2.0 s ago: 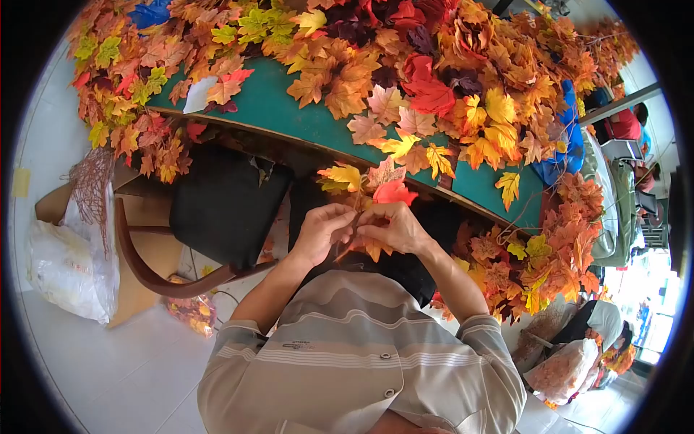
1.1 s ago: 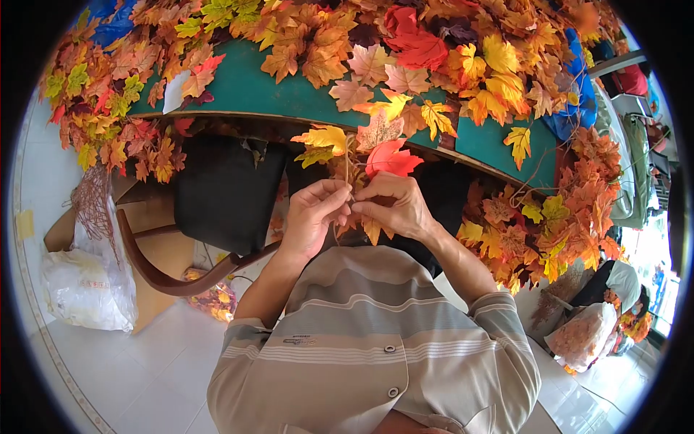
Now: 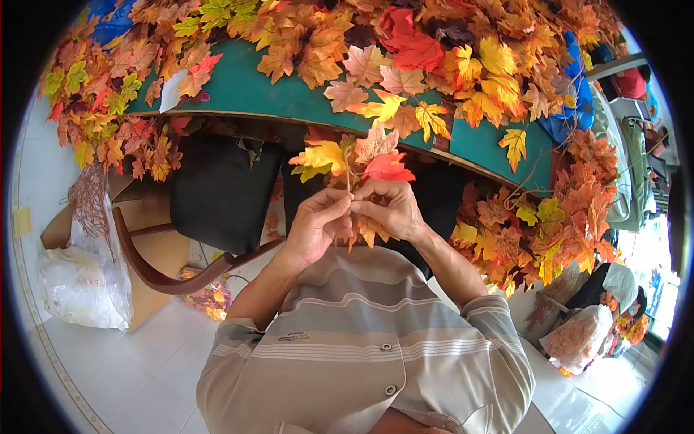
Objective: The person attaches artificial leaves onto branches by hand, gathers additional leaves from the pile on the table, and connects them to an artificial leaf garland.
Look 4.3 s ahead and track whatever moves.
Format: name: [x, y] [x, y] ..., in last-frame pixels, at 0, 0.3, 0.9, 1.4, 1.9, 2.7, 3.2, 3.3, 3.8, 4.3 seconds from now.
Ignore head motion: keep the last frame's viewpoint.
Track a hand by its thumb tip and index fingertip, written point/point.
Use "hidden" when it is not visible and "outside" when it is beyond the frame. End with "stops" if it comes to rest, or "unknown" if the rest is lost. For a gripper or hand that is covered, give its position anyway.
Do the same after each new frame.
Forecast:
artificial leaf garland branch: [354, 174] [356, 169] [338, 170] [353, 178] [365, 181] [371, 186] [366, 183] [366, 184] [374, 189] [376, 190]
bunch of yellow-green leaves: hidden hidden outside outside outside outside outside [246, 9] [278, 17] [287, 13]
left hand: [343, 202]/[352, 198] [346, 218]/[349, 213] [340, 216]/[344, 216] [288, 134]/[288, 134] outside outside [200, 20]/outside [227, 41]/[241, 15] [267, 42]/[280, 18] [282, 41]/[287, 18]
right hand: [355, 204]/[353, 202] [368, 188]/[366, 187] [356, 203]/[357, 202] [365, 203]/[360, 205] [388, 197]/[384, 198] [389, 192]/[386, 193] [387, 206]/[382, 207] [387, 208]/[382, 209] [393, 214]/[388, 215] [391, 215]/[386, 216]

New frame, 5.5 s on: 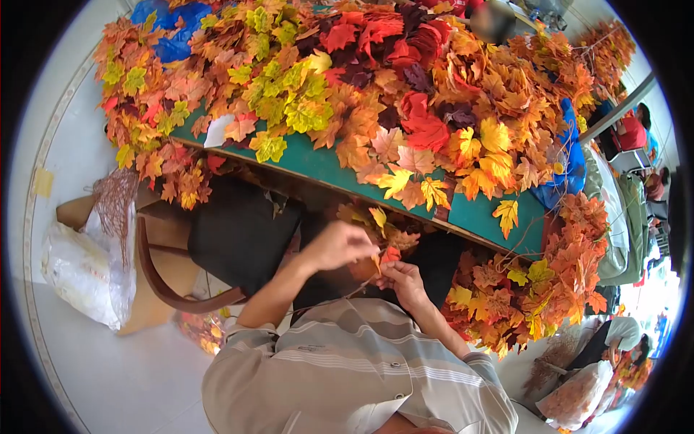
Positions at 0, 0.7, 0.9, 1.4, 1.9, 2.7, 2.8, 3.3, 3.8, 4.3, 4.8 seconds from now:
artificial leaf garland branch: [380, 241] [359, 236] [357, 235] [341, 236] [337, 232] [333, 228] [334, 227] [334, 224] [329, 219] [341, 218] [353, 222]
green two-leaf sprig: hidden hidden hidden hidden [296, 110] [308, 99] [308, 97] [309, 82] [346, 85] [359, 281] [369, 285]
left hand: [371, 253]/[367, 253] [340, 258]/[346, 257] [340, 261]/[346, 259] [327, 253]/[332, 258] [324, 248]/[335, 250] [321, 245]/[333, 245] [322, 244]/[333, 244] [321, 242]/[333, 243] [315, 232]/[329, 231] [339, 244]/[347, 231] [345, 251]/[352, 242]
right hand: [385, 266]/[379, 268] [355, 264]/[353, 265] [350, 266]/[352, 267] [327, 181]/[328, 178] [290, 110]/[297, 106] [314, 87]/[320, 88] [316, 85]/[322, 85] [317, 68]/[323, 70] [351, 79]/[357, 76] [353, 260]/[356, 257] [362, 264]/[363, 261]

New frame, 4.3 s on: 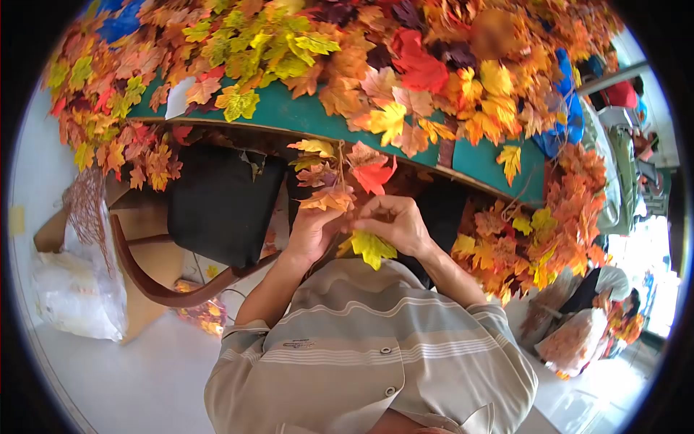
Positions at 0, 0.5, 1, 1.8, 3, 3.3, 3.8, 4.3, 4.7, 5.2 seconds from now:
artificial leaf garland branch: [338, 176] [354, 179] [356, 181] [357, 192] [350, 199] [350, 192] [345, 189] [347, 191] [343, 192] [344, 198]
green two-leaf sprig: [369, 247] [381, 251] [382, 253] [382, 263] [383, 267] [378, 261] [377, 255] [366, 225] [336, 218] [333, 190]
orange two-leaf sprig: hidden hidden hidden hidden hidden hidden hidden hidden [345, 94] [341, 72]
left hand: [340, 207]/[346, 189] [349, 214]/[354, 202] [358, 220]/[361, 207] [360, 247]/[363, 231] [356, 243]/[363, 240] [347, 229]/[356, 226] [347, 228]/[359, 222] [335, 237]/[341, 233] [309, 227]/[308, 224] [317, 220]/[321, 226]
right hand: [359, 225]/[361, 220] [371, 229]/[370, 224] [373, 231]/[373, 227] [369, 243]/[369, 238] [369, 245]/[368, 242] [367, 238]/[366, 235] [364, 229]/[365, 227] [355, 202]/[354, 204] [352, 205]/[352, 200] [328, 94]/[331, 85]

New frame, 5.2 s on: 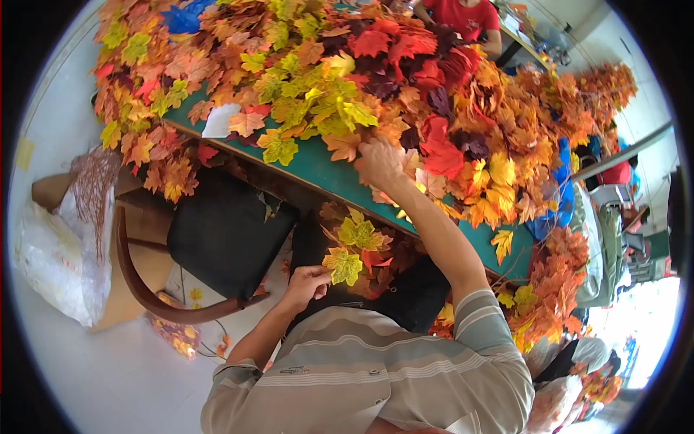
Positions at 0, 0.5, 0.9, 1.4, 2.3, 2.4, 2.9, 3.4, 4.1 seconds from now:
artificial leaf garland branch: [358, 258] [357, 252] [349, 251] [366, 254] [356, 252] [356, 253] [367, 256] [354, 248] [326, 235]
green two-leaf sprig: [349, 250] [348, 243] [334, 222] [359, 229] [338, 228] [337, 230] [350, 237] [334, 232] [317, 211]
orange two-leaf sprig: [377, 146] [378, 163] [392, 240] [380, 296] hidden hidden hidden hidden hidden
yellow two-leaf sprig: [415, 199] [415, 199] [415, 199] [415, 199] [415, 199] [415, 199] [426, 199] [423, 213] [425, 210]
left hand: [330, 274]/[332, 279] [331, 270]/[330, 276] [327, 254]/[331, 256] [346, 261]/[352, 260] [329, 262]/[332, 261] [330, 262]/[334, 261] [341, 269]/[342, 267] [329, 262]/[331, 262] [333, 232]/[336, 231]
right hand: [362, 164]/[366, 156] [378, 147]/[377, 142] [404, 252]/[409, 248] [377, 285]/[376, 283] [438, 151]/[442, 137] [444, 181]/[450, 170] [435, 214]/[436, 204] [427, 213]/[430, 203] [333, 249]/[332, 257]

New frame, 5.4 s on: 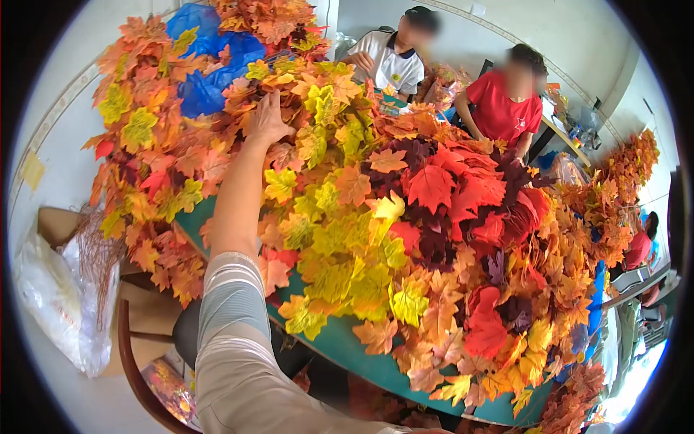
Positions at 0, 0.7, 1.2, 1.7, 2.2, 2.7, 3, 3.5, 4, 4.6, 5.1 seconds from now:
clump of green and orange leaves: [284, 92] [284, 92] [288, 100] [296, 105] [281, 111] [270, 107] [245, 95] [264, 105] [310, 110] stops
peach-pink leaf sprig: hidden hidden hidden hidden hidden hidden hidden hidden [281, 143] [255, 106] [459, 212]
left hand: [291, 132]/[276, 89] [296, 137]/[303, 122] [289, 132]/[286, 109] [283, 161]/[271, 139] [272, 148]/[261, 152] [254, 134]/[238, 145] [242, 120]/[238, 133] [241, 133]/[237, 131] [279, 150]/[271, 128] [244, 99]/[242, 106] [433, 200]/[439, 204]
right hand: [413, 409]/[405, 414] [416, 395]/[409, 399] [415, 402]/[408, 403] [414, 408]/[408, 408] [421, 410]/[411, 410] [418, 410]/[410, 407] [419, 410]/[410, 408] [416, 410]/[410, 413] [417, 410]/[408, 417] [416, 411]/[409, 419] [418, 418]/[411, 424]

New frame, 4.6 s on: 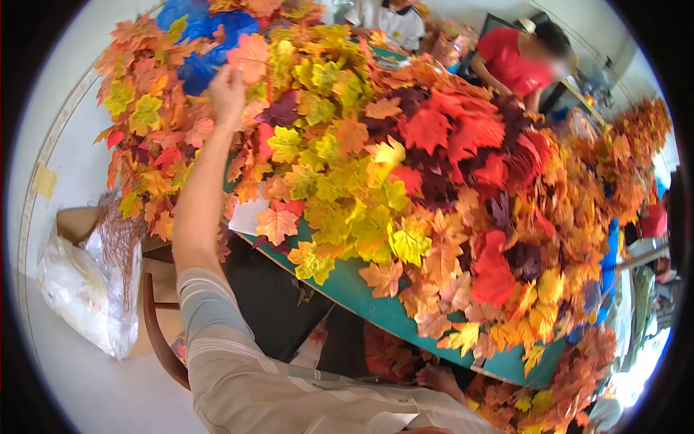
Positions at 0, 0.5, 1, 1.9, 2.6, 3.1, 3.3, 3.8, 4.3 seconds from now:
artificial leaf garland branch: [390, 353] [400, 361] [401, 361] [397, 355] [401, 365] [410, 371] [411, 379] [406, 402] [414, 401]
green two-leaf sprig: hidden [432, 357] [429, 355] [427, 351] [430, 357] [433, 363] [428, 367] [411, 381] [417, 376]
peach-pink leaf sprig: [249, 74] [448, 147] [463, 205] stops
peach-pink leaf sprig: hidden hidden hidden [238, 169] [274, 138] [456, 228] stops
left hand: [238, 69]/[238, 75] [411, 130]/[420, 136] [316, 180]/[307, 164] [224, 177]/[224, 170] [256, 111]/[268, 112] [429, 170]/[423, 151] [419, 281]/[418, 272] [399, 397]/[409, 394] [409, 402]/[417, 397]
right hand: [429, 364]/[422, 371] [430, 370]/[423, 377] [431, 375]/[425, 381] [430, 370]/[424, 377] [431, 379]/[424, 385] [433, 385]/[425, 390] [430, 388]/[420, 395] [404, 418]/[397, 423] [417, 414]/[404, 418]

